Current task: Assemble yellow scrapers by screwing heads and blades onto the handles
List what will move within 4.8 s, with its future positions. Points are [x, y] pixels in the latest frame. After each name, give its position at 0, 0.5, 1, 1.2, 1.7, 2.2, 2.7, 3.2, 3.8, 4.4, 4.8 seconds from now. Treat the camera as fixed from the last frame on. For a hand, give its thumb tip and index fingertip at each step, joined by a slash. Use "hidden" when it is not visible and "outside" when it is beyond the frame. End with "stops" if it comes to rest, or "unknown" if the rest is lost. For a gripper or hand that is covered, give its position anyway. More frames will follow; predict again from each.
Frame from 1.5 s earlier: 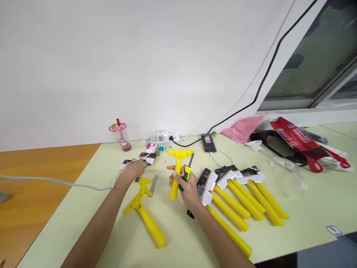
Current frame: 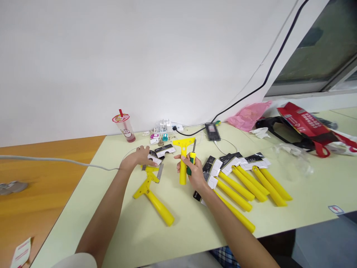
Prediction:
yellow scraper handle: [184, 158] [183, 158] [182, 159] [182, 159] [185, 160] [181, 168] [181, 168] [180, 166] [177, 168] [179, 169] [179, 164]
green and yellow screwdriver: [192, 159] [191, 159] [190, 160] [191, 161] [193, 160] [187, 166] stops
metal scraper blade: hidden [145, 168] [144, 171] [147, 171] [157, 165] [157, 138] hidden hidden hidden hidden hidden
yellow scraper clamp plate: [152, 169] [152, 169] [152, 169] [153, 166] [159, 169] [168, 141] [168, 140] [167, 136] [168, 138] [171, 145] [172, 154]
left hand: [157, 166]/[149, 150] [148, 170]/[140, 166] [143, 174]/[141, 168] [144, 175]/[145, 168] [148, 174]/[146, 166] [161, 150]/[152, 150] [168, 149]/[153, 148] [170, 145]/[153, 144] [171, 151]/[158, 147] [172, 157]/[164, 147] [173, 163]/[169, 156]
right hand: [180, 156]/[188, 162] [179, 158]/[187, 163] [178, 159]/[186, 163] [178, 159]/[187, 163] [182, 157]/[187, 155] [179, 160]/[178, 159] [180, 159]/[178, 158] [179, 161]/[178, 157] [175, 165]/[175, 158] [176, 163]/[174, 156] [177, 163]/[176, 149]

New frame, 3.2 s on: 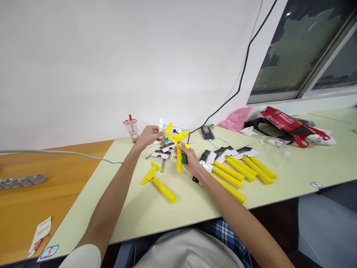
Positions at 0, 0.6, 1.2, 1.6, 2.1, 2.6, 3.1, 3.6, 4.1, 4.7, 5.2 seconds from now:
yellow scraper clamp plate: [168, 130] [169, 132] [172, 139] [173, 146] [173, 148] [172, 146] [171, 148] stops
left hand: [171, 134]/[158, 135] [172, 138]/[162, 138] [173, 144]/[166, 140] [173, 149]/[171, 147] [174, 151]/[170, 153] [172, 149]/[168, 149] [173, 148]/[173, 149] [172, 149]/[171, 148] [170, 149]/[172, 144] [171, 151]/[174, 144] [172, 147]/[172, 144]

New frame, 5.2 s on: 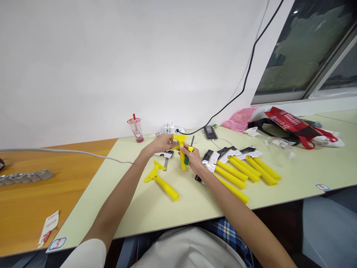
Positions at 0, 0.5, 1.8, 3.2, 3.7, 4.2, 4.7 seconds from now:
yellow scraper handle: [182, 151] [189, 147] [185, 147] [185, 147] stops
metal scraper blade: [174, 144] hidden [173, 129] hidden hidden hidden hidden
yellow scraper clamp plate: [175, 148] hidden [172, 133] [177, 140] [178, 139] [178, 141] [172, 130]
left hand: [175, 146]/[175, 144] [184, 145]/[185, 146] [175, 130]/[171, 131] [181, 135]/[176, 140] [179, 137]/[177, 137] [179, 143]/[176, 140] [172, 132]/[167, 134]
right hand: [179, 147]/[179, 145] [187, 141]/[186, 138] [183, 143]/[182, 140] [182, 143]/[181, 139] [183, 142]/[182, 138] [181, 143]/[180, 139] [180, 144]/[179, 142]

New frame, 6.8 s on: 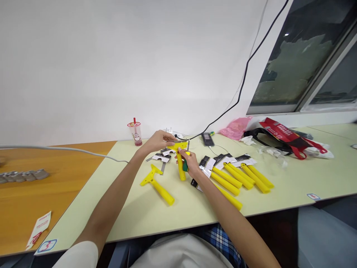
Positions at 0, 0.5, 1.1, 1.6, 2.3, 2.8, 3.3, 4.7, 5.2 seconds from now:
yellow scraper handle: [180, 160] [180, 160] [179, 163] [178, 165] [172, 172] stops
green and yellow screwdriver: [187, 157] [187, 157] [186, 160] [184, 161] [179, 166] stops
metal scraper blade: [177, 142] [179, 143] [182, 144] hidden hidden hidden [165, 154] stops
yellow scraper clamp plate: [178, 146] [178, 146] [179, 148] [177, 150] [167, 155] [166, 158] stops
left hand: [177, 144]/[178, 141] [179, 144]/[176, 145] [180, 147]/[178, 148] [178, 147]/[175, 151] [166, 160]/[164, 153] [162, 159]/[163, 154] [162, 161]/[164, 155] [157, 156]/[157, 156] [159, 157]/[161, 155]
right hand: [177, 148]/[178, 153] [179, 148]/[179, 154] [178, 148]/[179, 154] [176, 150]/[177, 155] [166, 157]/[168, 160] [165, 160]/[169, 162] [165, 161]/[171, 164] stops

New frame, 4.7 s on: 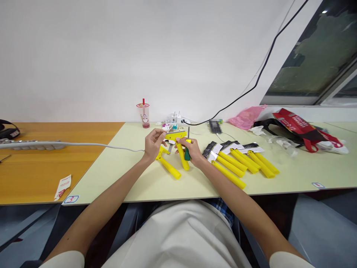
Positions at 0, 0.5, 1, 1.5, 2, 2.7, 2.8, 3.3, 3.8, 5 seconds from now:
yellow scraper handle: [181, 150] [181, 151] [183, 147] [189, 141] [198, 136] [199, 140] [199, 140] [198, 140] [198, 141] [196, 143]
green and yellow screwdriver: [188, 146] [188, 146] [191, 144] [197, 141] [205, 135] [205, 141] stops
metal scraper blade: [176, 131] [176, 131] [181, 128] [191, 122] [199, 120] hidden hidden hidden hidden hidden
yellow scraper clamp plate: [176, 136] [177, 136] [181, 131] [190, 127] [198, 122] [201, 127] [200, 127] [198, 128] stops
left hand: [168, 132]/[166, 134] [170, 134]/[170, 133] [164, 130]/[167, 133] [166, 141]/[167, 140] [159, 130]/[157, 130] [184, 148]/[186, 145] [184, 148]/[186, 145] [184, 147]/[185, 146] [184, 148]/[186, 147] [194, 130]/[192, 130]
right hand: [175, 138]/[179, 144] [175, 138]/[179, 144] [180, 134]/[185, 140] [190, 128]/[192, 135] [197, 124]/[200, 130] [199, 128]/[201, 132] [198, 129]/[201, 132] [197, 129]/[200, 133] [197, 129]/[201, 134] [194, 131]/[198, 134]

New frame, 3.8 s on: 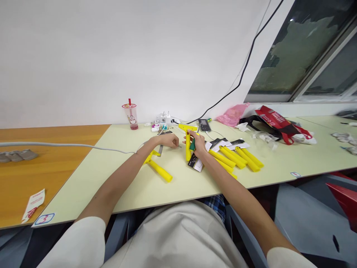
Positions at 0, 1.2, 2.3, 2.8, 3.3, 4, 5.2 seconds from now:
yellow scraper handle: [188, 141] [186, 143] [186, 142] [186, 143] [186, 142] [188, 141] [208, 129]
green and yellow screwdriver: [194, 141] [192, 142] [193, 141] [193, 142] [193, 141] [194, 141] [215, 133]
yellow scraper clamp plate: [188, 128] [187, 130] [186, 129] [185, 128] [186, 128] [187, 127] [216, 118]
black and white packaging card: [158, 141] [158, 141] [158, 141] [162, 140] [166, 140] [159, 138] [144, 140]
left hand: [175, 149]/[177, 148] [183, 130]/[182, 130] [167, 132]/[163, 130] unknown
right hand: [186, 129]/[191, 133] [183, 131]/[188, 134] [184, 130]/[188, 134] [184, 131]/[187, 134] [184, 130]/[187, 133] [186, 129]/[190, 132] [213, 118]/[213, 122]

